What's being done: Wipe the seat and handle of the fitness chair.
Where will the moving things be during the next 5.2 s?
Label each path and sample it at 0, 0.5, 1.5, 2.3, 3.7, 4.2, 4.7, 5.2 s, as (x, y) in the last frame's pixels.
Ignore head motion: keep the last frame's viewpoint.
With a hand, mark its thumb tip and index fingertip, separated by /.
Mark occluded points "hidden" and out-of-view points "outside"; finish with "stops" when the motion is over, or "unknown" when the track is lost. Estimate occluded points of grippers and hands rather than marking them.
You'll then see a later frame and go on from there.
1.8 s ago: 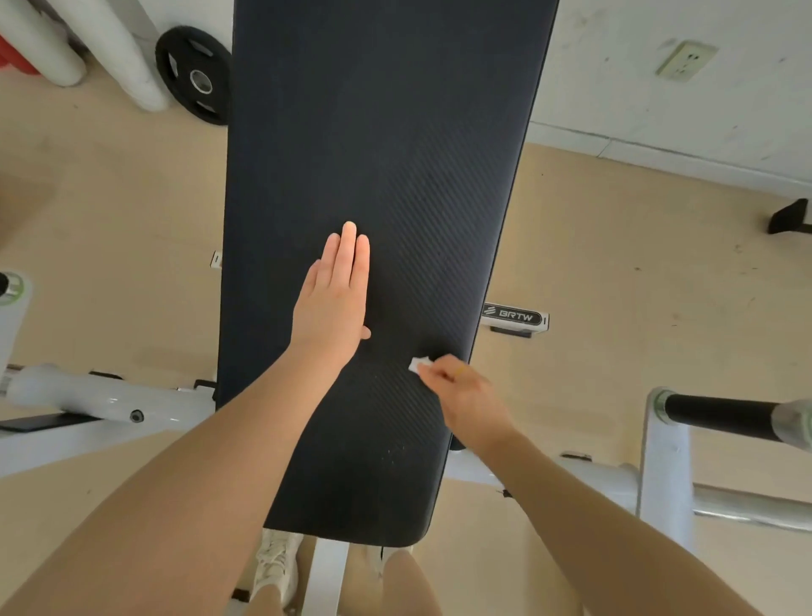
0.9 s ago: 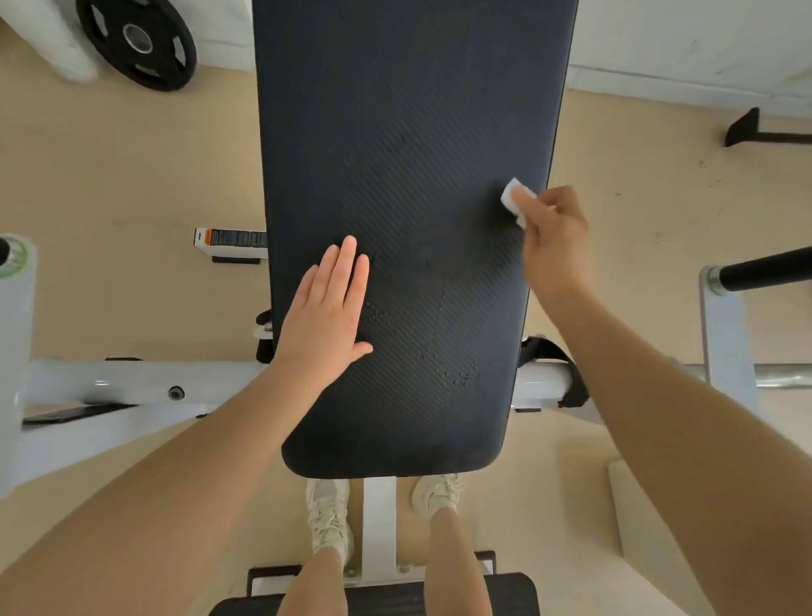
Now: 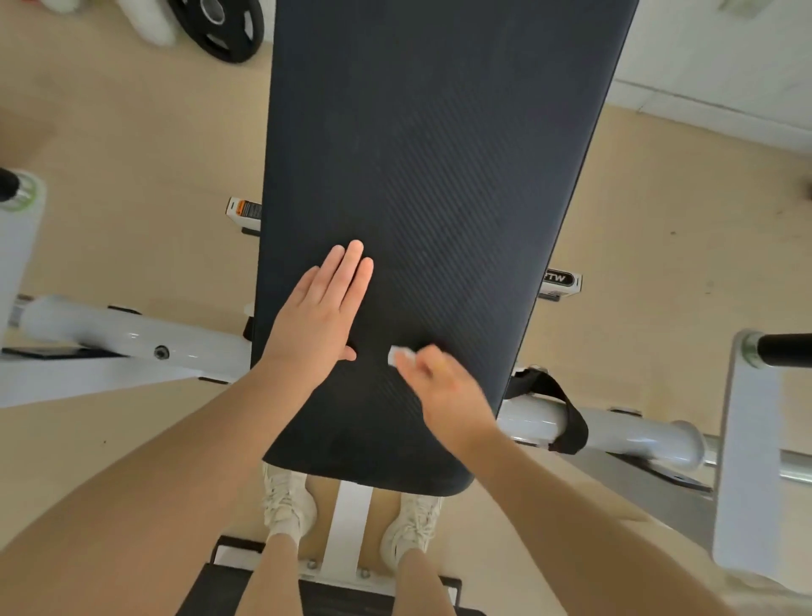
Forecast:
white cleaning wipe: (400, 356) (369, 321) (308, 237) (275, 185) (302, 223) (320, 214) (334, 282) (344, 356)
left hand: (349, 356)/(360, 256) (325, 337)/(337, 238) (248, 256)/(251, 186) (222, 230)/(263, 224) (249, 270)/(274, 264) (278, 327)/(249, 252) (293, 395)/(290, 289) (303, 392)/(297, 283)
right hand: (420, 377)/(399, 349) (380, 335)/(368, 307) (321, 272)/(303, 233) (273, 190)/(283, 201) (320, 234)/(309, 211) (322, 208)/(342, 238) (344, 272)/(348, 300) (345, 349)/(359, 372)

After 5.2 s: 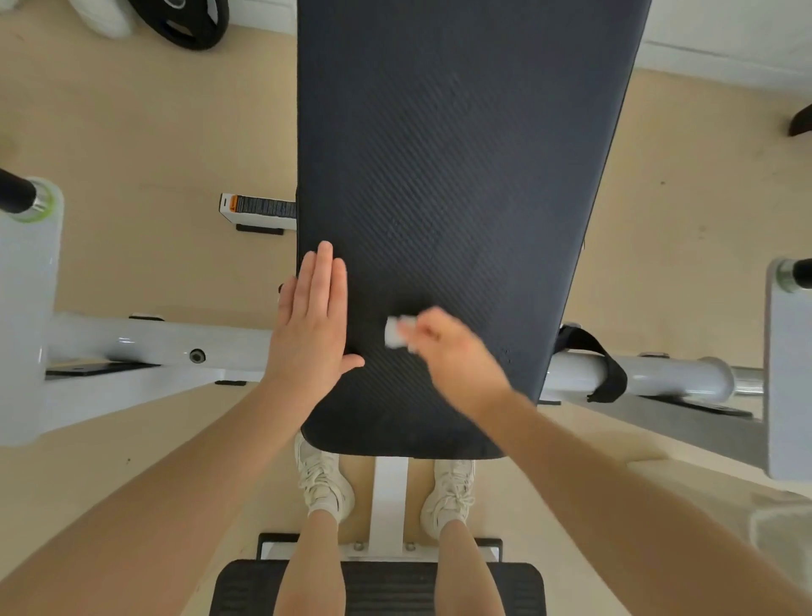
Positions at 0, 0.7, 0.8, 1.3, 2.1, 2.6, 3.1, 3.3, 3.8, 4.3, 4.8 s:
white cleaning wipe: (398, 331) (468, 225) (484, 201) (504, 196) (500, 323) (556, 256) (548, 254) (515, 371) (532, 293) (514, 361) (433, 417)
left hand: (354, 375)/(337, 264) (390, 348)/(389, 244) (396, 344)/(392, 245) (442, 342)/(458, 235) (431, 347)/(442, 241) (464, 335)/(478, 231) (450, 340)/(471, 243) (447, 341)/(470, 268) (477, 370)/(471, 295) (454, 414)/(437, 334) (385, 422)/(356, 337)
right hand: (401, 324)/(414, 345) (480, 215)/(483, 244) (491, 189)/(498, 218) (515, 197)/(521, 215) (523, 321)/(503, 315) (560, 249)/(562, 268) (568, 266)/(552, 254) (513, 377)/(522, 380) (558, 302)/(540, 286) (535, 377)/(517, 360) (452, 422)/(434, 414)

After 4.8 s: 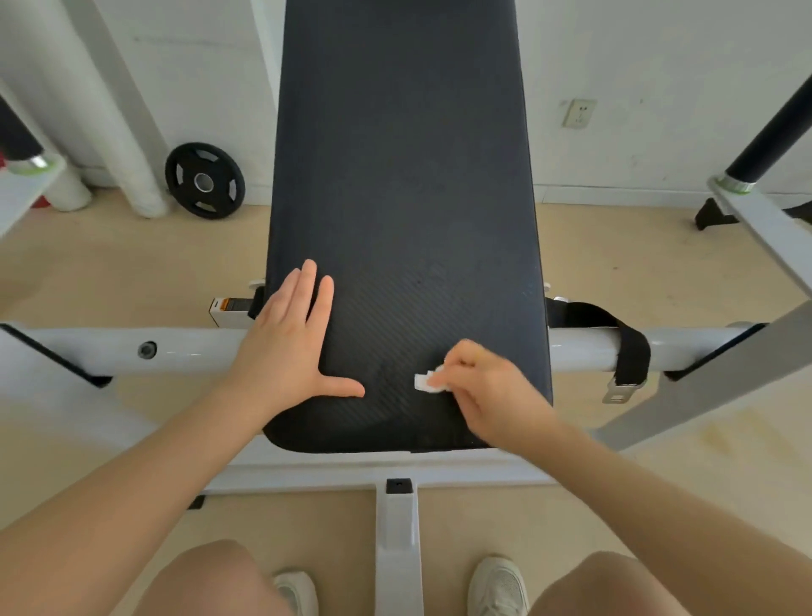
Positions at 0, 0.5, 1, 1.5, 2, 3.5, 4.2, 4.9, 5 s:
white cleaning wipe: (429, 381) (397, 371) (369, 336) (392, 241) (310, 342) (297, 447) (321, 289) (383, 236) (376, 242)
left hand: (369, 387)/(329, 266) (370, 384)/(327, 265) (370, 379)/(327, 263) (343, 337)/(299, 264) (290, 322)/(280, 266) (250, 353)/(268, 319) (324, 408)/(292, 308) (340, 391)/(312, 306) (344, 396)/(313, 306)
right hand: (454, 383)/(430, 378) (419, 386)/(397, 377) (374, 356)/(357, 332) (394, 251)/(393, 235) (326, 345)/(315, 345) (337, 479)/(307, 467) (331, 288)/(338, 296) (406, 239)/(391, 233) (396, 236)/(388, 234)

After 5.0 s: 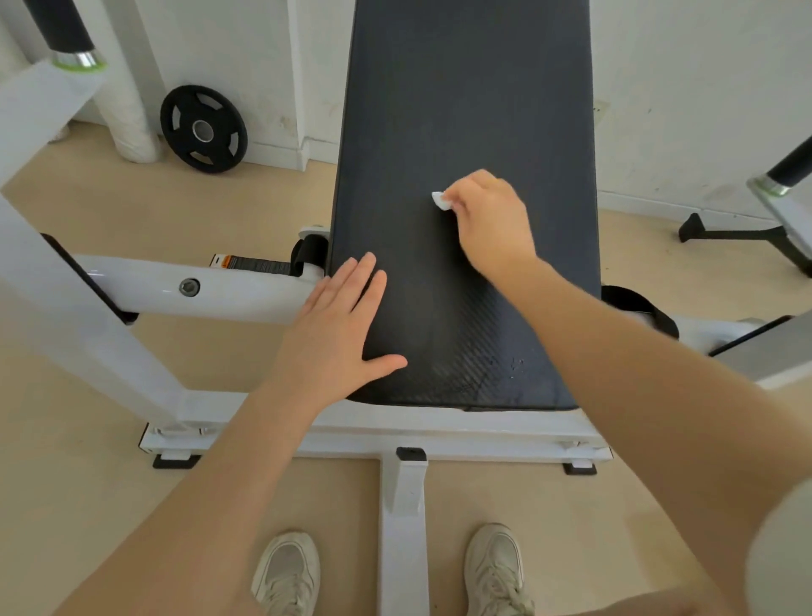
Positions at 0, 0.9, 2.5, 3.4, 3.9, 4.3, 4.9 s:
white cleaning wipe: (441, 199) (447, 208) (598, 389) (530, 105) (470, 110) (420, 221) (317, 22)
left hand: (409, 349)/(383, 256) (434, 360)/(417, 238) (471, 432)/(466, 307) (472, 152)/(450, 73) (386, 139)/(349, 79) (354, 120)/(346, 126) (259, 9)/outside
right hand: (466, 195)/(454, 193) (461, 201)/(454, 203) (617, 393)/(599, 377) (546, 110)/(535, 114) (460, 111)/(458, 128) (458, 227)/(420, 219) (345, 10)/(324, 23)

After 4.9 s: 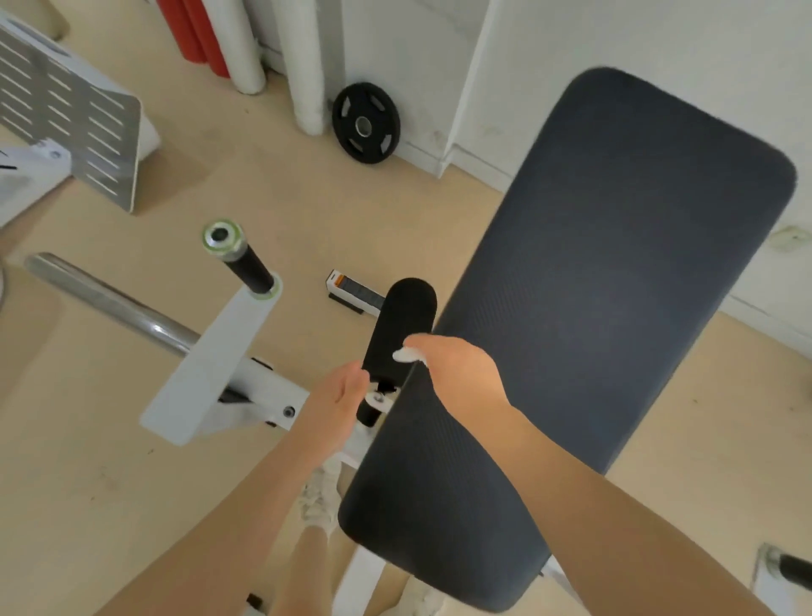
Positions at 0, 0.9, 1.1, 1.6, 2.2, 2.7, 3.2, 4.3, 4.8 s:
white cleaning wipe: (407, 356) hidden hidden hidden (589, 80) (637, 87) (777, 171) hidden (585, 501)
left hand: (364, 369)/(371, 380) (430, 317)/(440, 312) (430, 309)/(438, 313) (478, 244)/(485, 240) (545, 151)/(547, 129) (616, 148)/(602, 65) (703, 180)/(744, 93) (622, 353)/(663, 306) (536, 513)/(581, 443)
right hand: (429, 357)/(415, 346) (478, 281)/(477, 282) (452, 316)/(459, 303) (495, 225)/(518, 213) (588, 75)/(590, 92) (635, 90)/(633, 101) (772, 174)/(779, 167) (666, 392)/(641, 386) (582, 511)/(570, 496)

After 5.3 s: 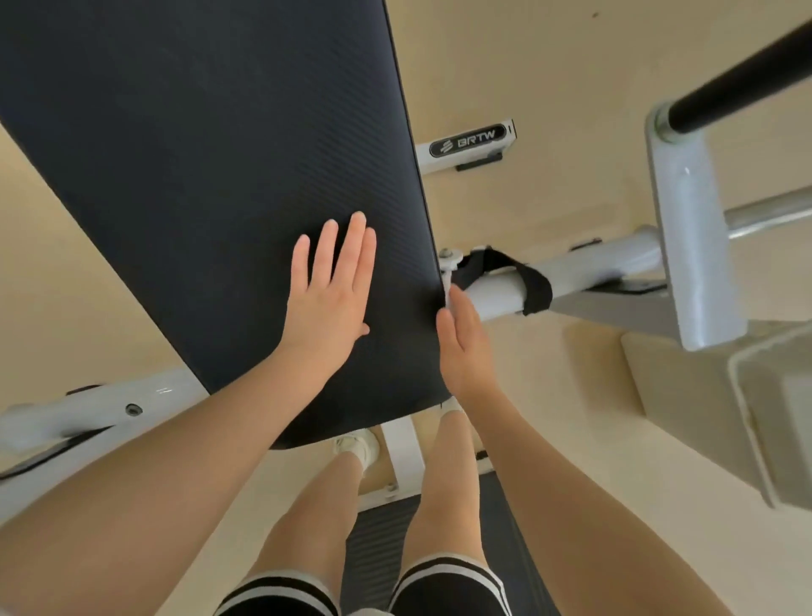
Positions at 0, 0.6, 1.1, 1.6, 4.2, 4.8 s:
white cleaning wipe: (448, 290) (457, 337) (264, 273) outside (480, 387) (259, 466)
left hand: (354, 329)/(352, 228) (359, 323)/(359, 229) (258, 347)/(197, 282) (48, 285)/(3, 253) (346, 443)/(340, 413) (234, 462)/(233, 444)
right hand: (444, 306)/(451, 280) (457, 349)/(459, 324) (276, 275)/(257, 258) outside (484, 401)/(460, 400) (275, 410)/(245, 431)

